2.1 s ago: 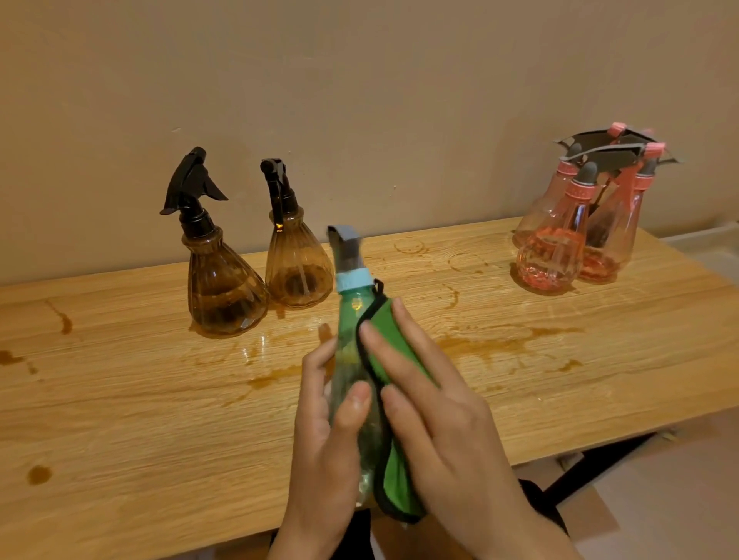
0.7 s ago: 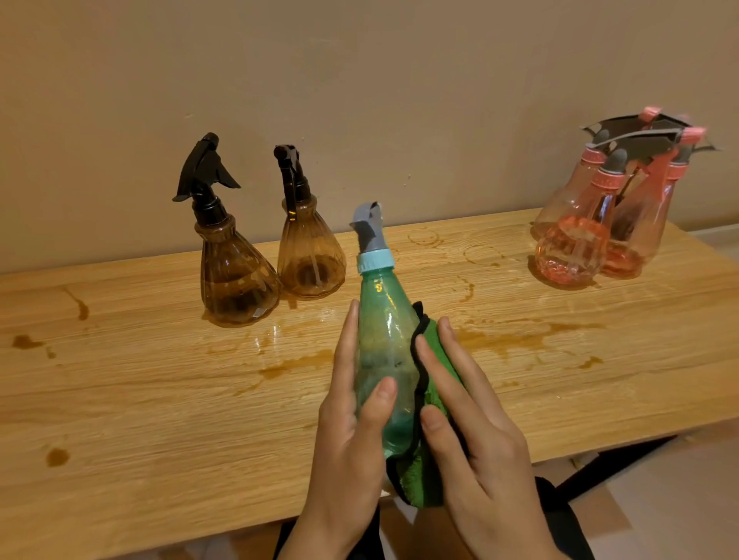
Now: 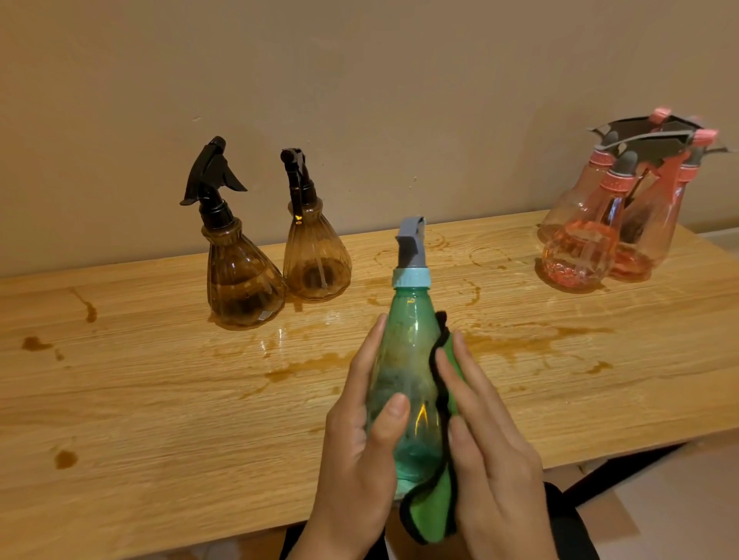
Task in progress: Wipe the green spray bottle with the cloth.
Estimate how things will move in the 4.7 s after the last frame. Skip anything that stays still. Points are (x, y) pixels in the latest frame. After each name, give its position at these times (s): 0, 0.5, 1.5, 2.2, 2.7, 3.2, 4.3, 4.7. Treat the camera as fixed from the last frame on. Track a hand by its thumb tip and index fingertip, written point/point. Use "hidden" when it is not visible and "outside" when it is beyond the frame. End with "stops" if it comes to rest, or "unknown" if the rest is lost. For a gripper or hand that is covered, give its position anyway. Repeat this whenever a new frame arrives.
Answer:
green spray bottle: (408, 358) (379, 348) (399, 355) (398, 355) (364, 349) (362, 353) (395, 351) (387, 345)
green cloth with black trim: (445, 433) (426, 426) (434, 418) (429, 418) (410, 419) (404, 412) (439, 412) (421, 420)
left hand: (418, 395)/(402, 315) (389, 374)/(371, 302) (416, 388)/(397, 307) (418, 395)/(397, 309) (375, 366)/(350, 303) (382, 368)/(358, 306) (416, 393)/(386, 309) (409, 386)/(378, 307)
right hand: (448, 409)/(434, 345) (412, 443)/(394, 377) (432, 374)/(420, 309) (424, 368)/(418, 302) (395, 417)/(386, 344) (398, 394)/(380, 328) (430, 348)/(426, 288) (420, 397)/(421, 323)

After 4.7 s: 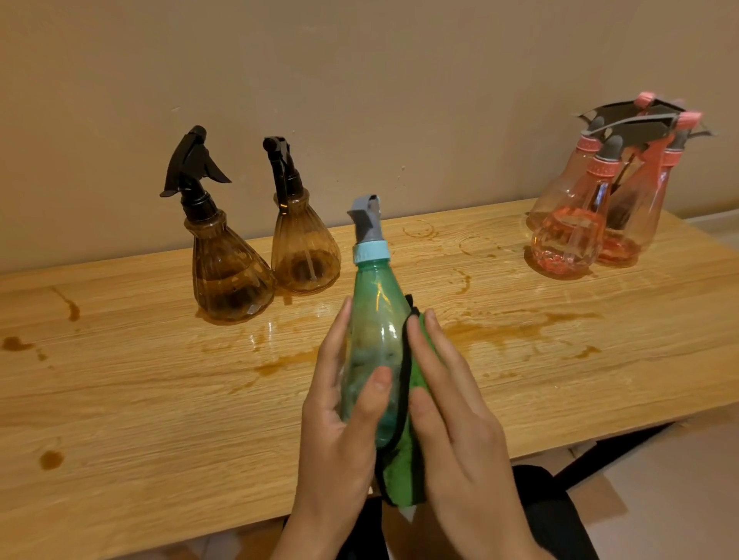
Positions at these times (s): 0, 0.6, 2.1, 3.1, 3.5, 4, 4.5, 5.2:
green spray bottle: (375, 333) (374, 330) (381, 337) (363, 334) (361, 336) (368, 342) stops
green cloth with black trim: (410, 406) (421, 396) (426, 395) (411, 401) (407, 412) (411, 411) (412, 392) (404, 397)
left hand: (398, 373)/(365, 295) (374, 358)/(359, 292) (410, 368)/(376, 296) (396, 391)/(355, 302) (398, 380)/(347, 298) (403, 387)/(362, 303) (398, 387)/(364, 303) (399, 380)/(363, 301)
right hand: (409, 383)/(409, 310) (402, 384)/(415, 317) (415, 396)/(388, 342) (400, 399)/(391, 325) (400, 399)/(393, 331) (399, 389)/(392, 320) (405, 342)/(397, 275) (403, 353)/(396, 287)

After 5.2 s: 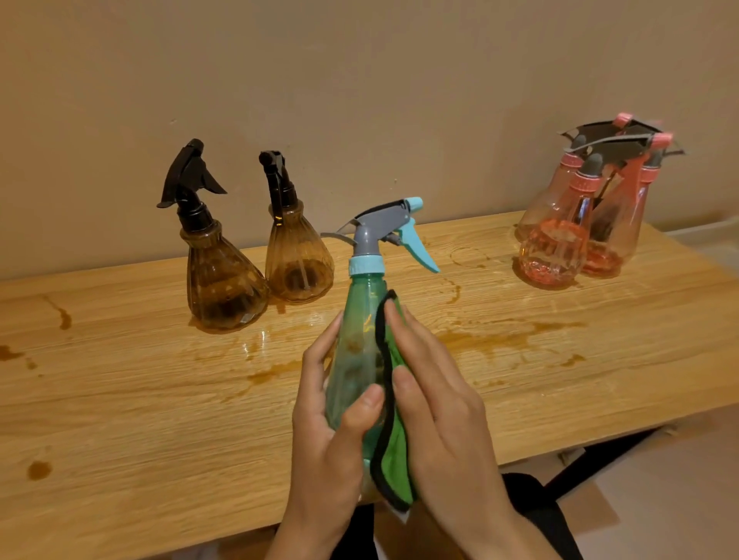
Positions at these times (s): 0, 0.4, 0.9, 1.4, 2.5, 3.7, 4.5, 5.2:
green spray bottle: (360, 346) (365, 348) (357, 345) (345, 341) (347, 341) (359, 338) (368, 346) (370, 344)
green cloth with black trim: (395, 404) (405, 399) (393, 402) (392, 410) (386, 420) (401, 414) (398, 395) (402, 384)
left hand: (390, 388)/(356, 311) (395, 392)/(368, 315) (392, 384)/(358, 310) (371, 375)/(338, 309) (364, 381)/(345, 312) (366, 371)/(352, 313) (386, 377)/(371, 313) (388, 379)/(373, 315)
right hand: (395, 361)/(388, 298) (399, 345)/(395, 286) (392, 377)/(379, 317) (375, 418)/(360, 361) (387, 401)/(385, 330) (387, 423)/(376, 355) (398, 351)/(386, 286) (393, 335)/(396, 266)

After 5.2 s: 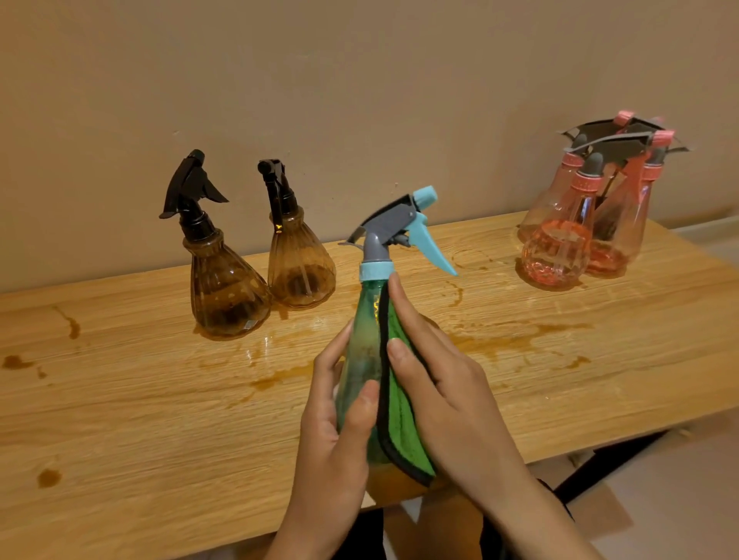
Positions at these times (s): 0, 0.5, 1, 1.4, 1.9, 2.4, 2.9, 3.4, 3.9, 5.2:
green spray bottle: (367, 351) (368, 352) (358, 347) (347, 347) (354, 347) (375, 355) (360, 352) (357, 351) (357, 344) (350, 348)
green cloth with black trim: (401, 390) (400, 406) (389, 421) (384, 430) (391, 426) (405, 418) (392, 406) (390, 404) (415, 404) (394, 412)
left hand: (385, 386)/(370, 321) (384, 380)/(370, 319) (382, 378)/(357, 315) (357, 381)/(338, 317) (366, 384)/(348, 316) (383, 383)/(371, 319) (374, 379)/(364, 319) (368, 371)/(361, 318) (366, 386)/(345, 315) (361, 375)/(344, 313)
right hand: (391, 342)/(392, 272) (396, 352)/(396, 290) (385, 386)/(392, 319) (379, 406)/(382, 332) (385, 394)/(397, 320) (399, 371)/(408, 300) (393, 361)/(382, 292) (383, 379)/(371, 308) (397, 406)/(400, 330) (387, 408)/(380, 339)

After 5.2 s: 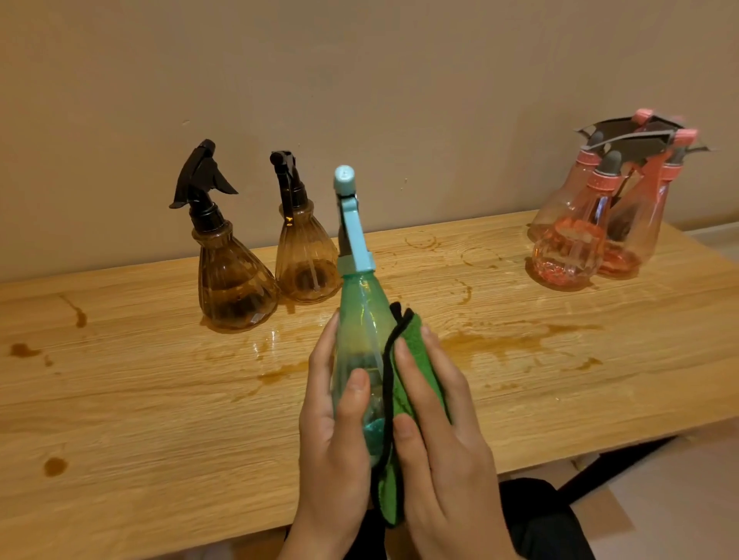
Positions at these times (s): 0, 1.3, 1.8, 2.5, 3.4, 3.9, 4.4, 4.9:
green spray bottle: (364, 344) (368, 350) (388, 355) (373, 348) (369, 346) (366, 347) (355, 343) (385, 341)
green cloth with black trim: (408, 410) (407, 396) (414, 404) (410, 418) (411, 417) (406, 418) (401, 414) (426, 415)
left hand: (375, 372)/(357, 308) (385, 374)/(369, 308) (402, 375)/(386, 307) (397, 378)/(366, 307) (387, 381)/(365, 308) (387, 379)/(365, 311) (375, 372)/(363, 311) (419, 397)/(365, 308)
right hand: (400, 406)/(394, 335) (398, 352)/(393, 284) (409, 364)/(410, 290) (390, 384)/(411, 307) (402, 423)/(391, 349) (394, 419)/(384, 347) (389, 423)/(371, 353) (423, 410)/(420, 338)

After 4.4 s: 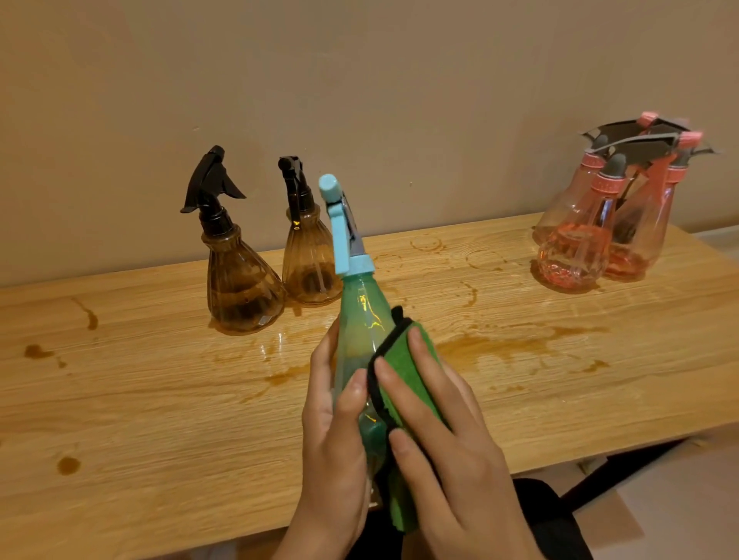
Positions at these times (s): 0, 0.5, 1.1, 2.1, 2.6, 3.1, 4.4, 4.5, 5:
green spray bottle: (361, 344) (391, 342) (371, 347) (382, 350) (401, 354) (406, 359) (404, 355) (400, 352) (379, 351)
green cloth with black trim: (406, 413) (432, 415) (410, 410) (420, 399) (440, 396) (439, 408) (438, 418) (439, 399) (417, 421)
left hand: (381, 372)/(369, 312) (425, 397)/(371, 310) (407, 382)/(370, 312) (410, 381)/(383, 314) (429, 393)/(408, 320) (432, 394)/(411, 321) (422, 391)/(397, 313) (424, 388)/(397, 306) (386, 377)/(372, 313)
right hand: (395, 423)/(377, 353) (428, 410)/(425, 339) (406, 408)/(393, 340) (407, 361)/(402, 296) (428, 346)/(429, 281) (425, 363)/(432, 299) (427, 376)/(434, 305) (426, 351)/(432, 281) (404, 407)/(405, 336)

